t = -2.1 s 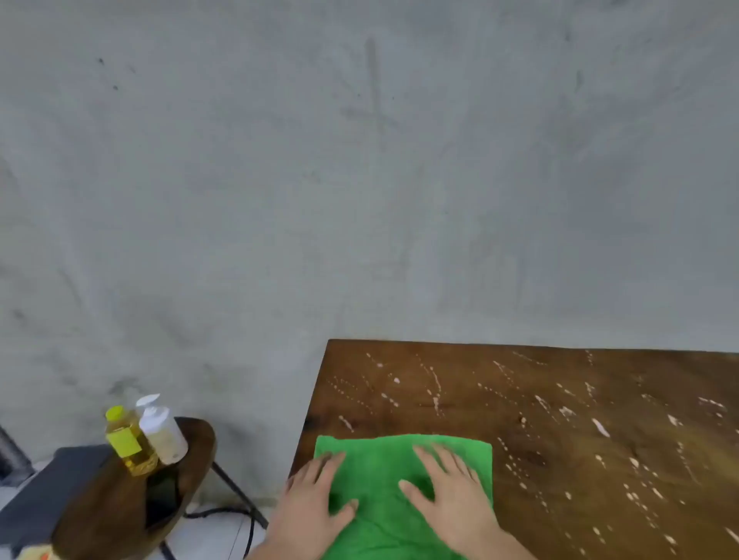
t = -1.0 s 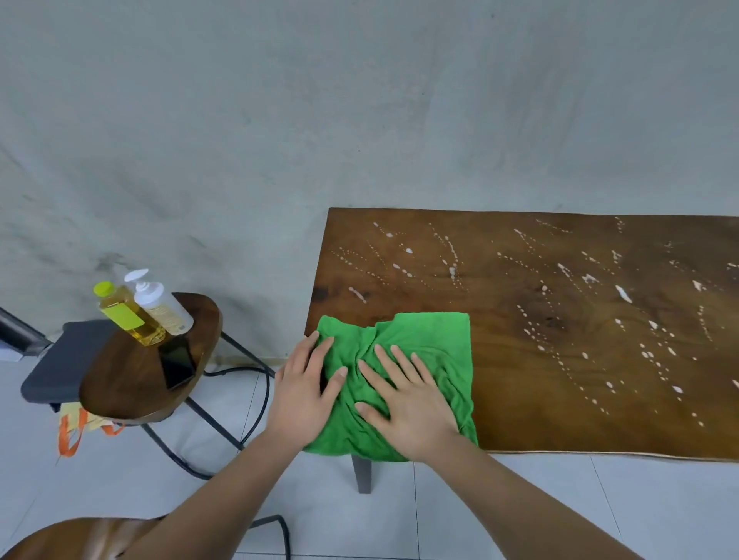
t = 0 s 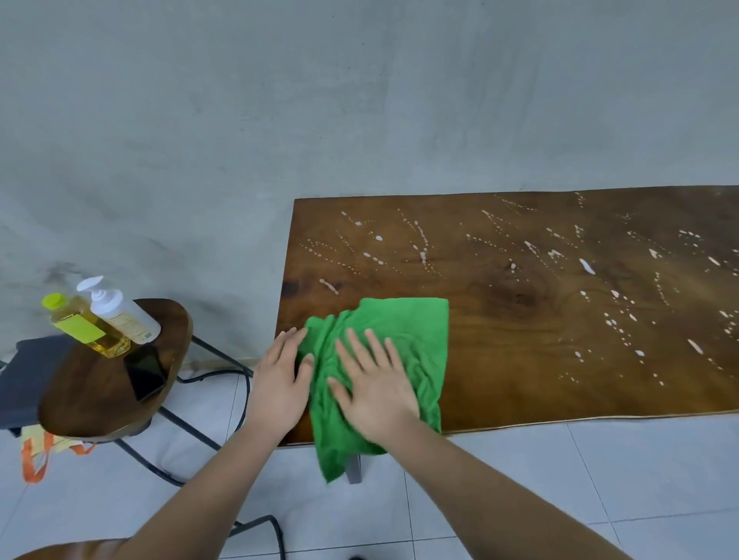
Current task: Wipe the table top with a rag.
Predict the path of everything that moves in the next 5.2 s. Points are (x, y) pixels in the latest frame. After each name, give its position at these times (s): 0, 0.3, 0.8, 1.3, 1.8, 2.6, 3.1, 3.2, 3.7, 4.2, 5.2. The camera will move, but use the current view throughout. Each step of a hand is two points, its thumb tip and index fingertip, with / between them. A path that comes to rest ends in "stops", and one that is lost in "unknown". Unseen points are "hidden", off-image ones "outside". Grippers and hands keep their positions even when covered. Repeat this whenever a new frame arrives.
green rag: (375, 375) (371, 375) (459, 278) (398, 269) (331, 279) (391, 223) (329, 241) (335, 240) (453, 218) (447, 260) (458, 356)
left hand: (307, 353)/(304, 330) (311, 337)/(302, 319) (322, 339)/(305, 313) (320, 336)/(302, 312) (312, 335)/(290, 311) (317, 315)/(292, 294) (320, 316)/(295, 295) (320, 316)/(294, 295) (319, 318)/(294, 294) (318, 316)/(293, 295) (397, 335)/(381, 309)
right hand: (331, 372)/(341, 335) (341, 377)/(338, 338) (443, 264)/(448, 243) (362, 262)/(374, 241) (302, 278)/(297, 255) (356, 218)/(373, 202) (300, 245)/(300, 225) (317, 239)/(318, 220) (443, 208)/(459, 197) (414, 260)/(424, 240) (450, 349)/(451, 317)

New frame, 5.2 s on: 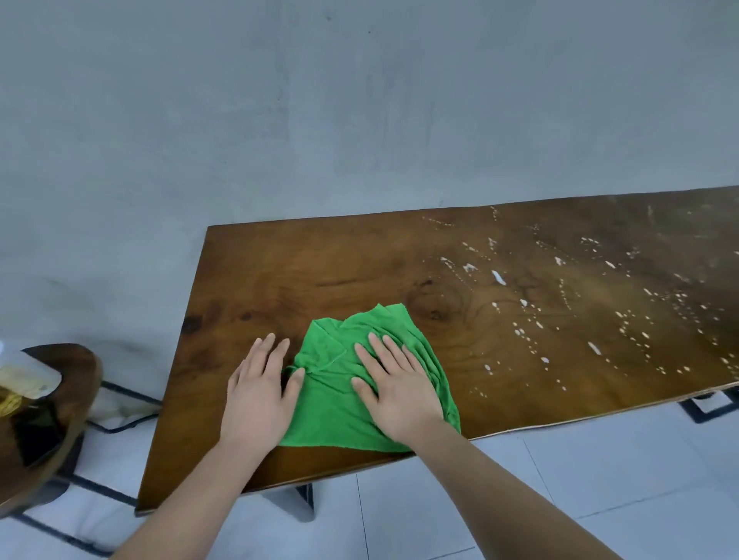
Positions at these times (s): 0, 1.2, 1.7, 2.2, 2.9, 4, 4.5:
green rag: (367, 381) (627, 331) (530, 309) (471, 303) (585, 264) (469, 235) (515, 228)
left hand: (299, 367)/(286, 339) (495, 346)/(454, 325) (484, 346)/(451, 324) (473, 347)/(438, 326) (473, 325)/(436, 306) stops
right hand: (357, 375)/(361, 340) (624, 315)/(618, 292) (503, 297)/(503, 275) (458, 297)/(441, 276) (569, 251)/(574, 239) (469, 225)/(466, 211) (487, 222)/(495, 210)

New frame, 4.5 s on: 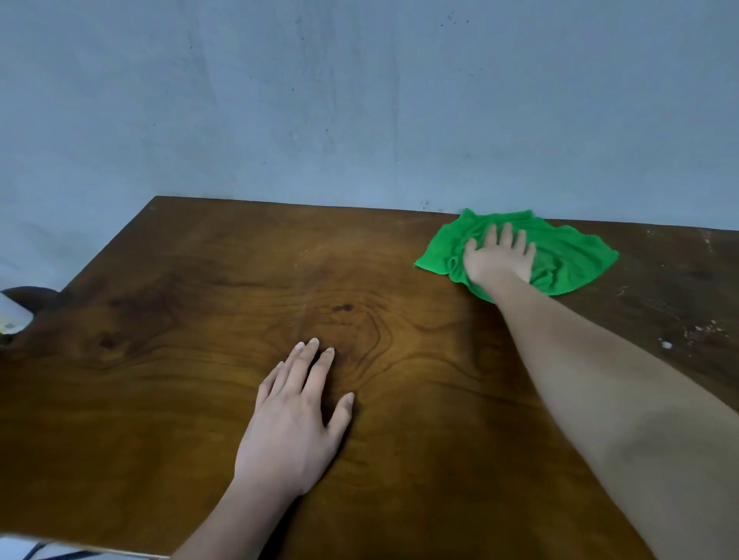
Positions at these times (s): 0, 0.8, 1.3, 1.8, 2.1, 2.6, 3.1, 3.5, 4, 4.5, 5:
green rag: (516, 254) (341, 305) (528, 366) (485, 324) (340, 286) (458, 338) (672, 399) (688, 396) (517, 286) (431, 271) (614, 261)
left hand: (352, 387)/(331, 339) (346, 396)/(332, 369) (348, 398)/(335, 374) (327, 387)/(312, 338) (291, 373)/(280, 326) (382, 377)/(369, 328) (548, 423)/(497, 371) (553, 421)/(498, 369) (547, 409)/(506, 357) (547, 411)/(509, 357) (541, 419)/(501, 367)
right hand: (472, 240)/(495, 225) (329, 313)/(322, 285) (528, 355)/(530, 316) (415, 304)/(440, 276) (291, 286)/(294, 263) (435, 336)/(429, 303) (644, 390)/(623, 348) (666, 392)/(667, 341) (503, 271)/(503, 242) (407, 272)/(399, 249) (591, 245)/(590, 227)

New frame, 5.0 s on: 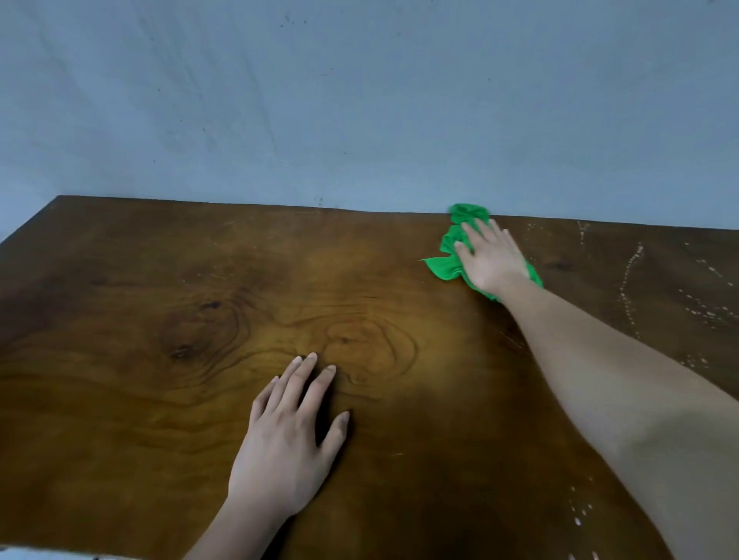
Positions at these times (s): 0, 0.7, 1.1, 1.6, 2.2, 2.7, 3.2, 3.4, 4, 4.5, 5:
green rag: (482, 254) (430, 321) (427, 377) (625, 421) (542, 486) (520, 489) outside outside outside outside outside
left hand: (349, 408)/(334, 360) (350, 410)/(332, 362) (354, 413)/(335, 366) (353, 413)/(331, 366) (397, 419)/(392, 379) (408, 422)/(397, 382) (581, 449)/(538, 394) (652, 465)/(593, 406) (686, 469)/(617, 409) (664, 464)/(605, 412) (684, 470)/(613, 407)
right hand: (457, 239)/(465, 221) (398, 312)/(410, 279) (396, 384)/(404, 328) (622, 428)/(632, 372) (445, 467)/(475, 403) (448, 485)/(468, 418) outside/(726, 427) outside outside (685, 469)/(641, 397) outside

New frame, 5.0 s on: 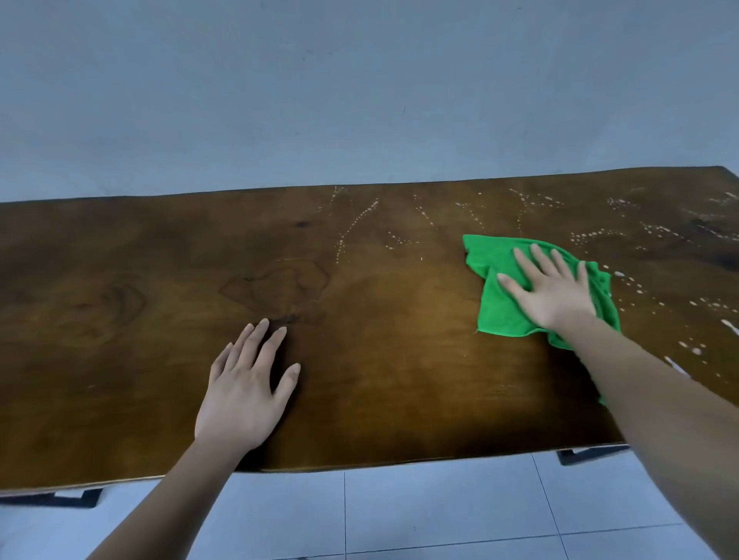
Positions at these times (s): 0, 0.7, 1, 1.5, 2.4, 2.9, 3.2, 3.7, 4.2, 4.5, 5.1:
green rag: (540, 291) (374, 286) (352, 278) (509, 249) (360, 226) (468, 216) (410, 213) (281, 255) (409, 240) (421, 241) (331, 291)
left hand: (296, 360)/(281, 325) (296, 358)/(281, 323) (298, 361)/(282, 323) (297, 357)/(282, 320) (297, 356)/(283, 316) (297, 350)/(286, 312) (298, 350)/(285, 310) (297, 354)/(284, 315) (296, 356)/(281, 318) (292, 355)/(279, 317) (276, 295)/(273, 264)
right hand: (500, 270)/(516, 246) (294, 280)/(317, 250) (312, 275)/(316, 246) (472, 228)/(496, 215) (324, 216)/(336, 199) (433, 199)/(456, 189) (343, 198)/(361, 183) (218, 282)/(219, 254) (375, 231)/(388, 211) (378, 233)/(393, 213) (287, 281)/(294, 254)

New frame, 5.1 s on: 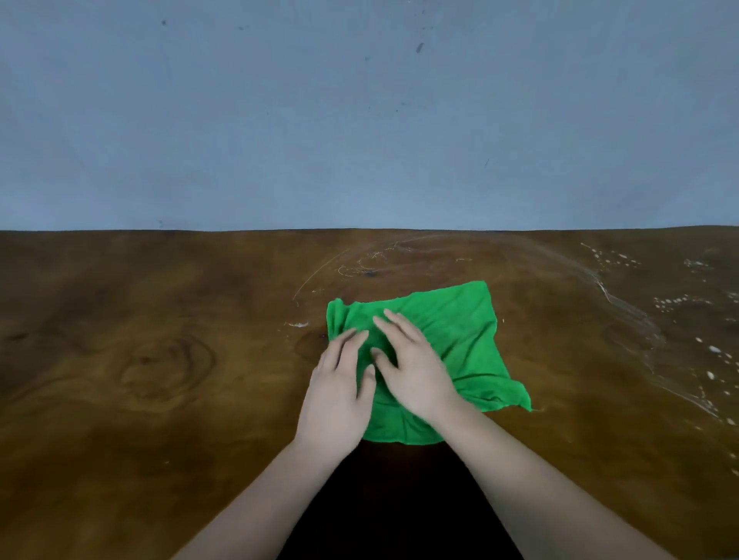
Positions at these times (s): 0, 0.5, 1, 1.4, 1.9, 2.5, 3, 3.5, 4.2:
green rag: (421, 360) (400, 357) (358, 272) (488, 290) (442, 263) (564, 304) (405, 261) (478, 276) (494, 268)
left hand: (369, 366)/(362, 330) (406, 347)/(384, 309) (395, 259)/(364, 241) (533, 300)/(524, 270) (470, 250)/(450, 229) (589, 310)/(580, 280) (411, 253)/(398, 231) (530, 275)/(504, 248) (522, 260)/(499, 235)
right hand: (375, 348)/(378, 315) (509, 343)/(512, 323) (510, 337)/(517, 314) (518, 350)/(533, 342) (525, 352)/(528, 331) (556, 350)/(574, 327) (546, 344)/(556, 327) (545, 333)/(559, 314) (566, 360)/(589, 322)

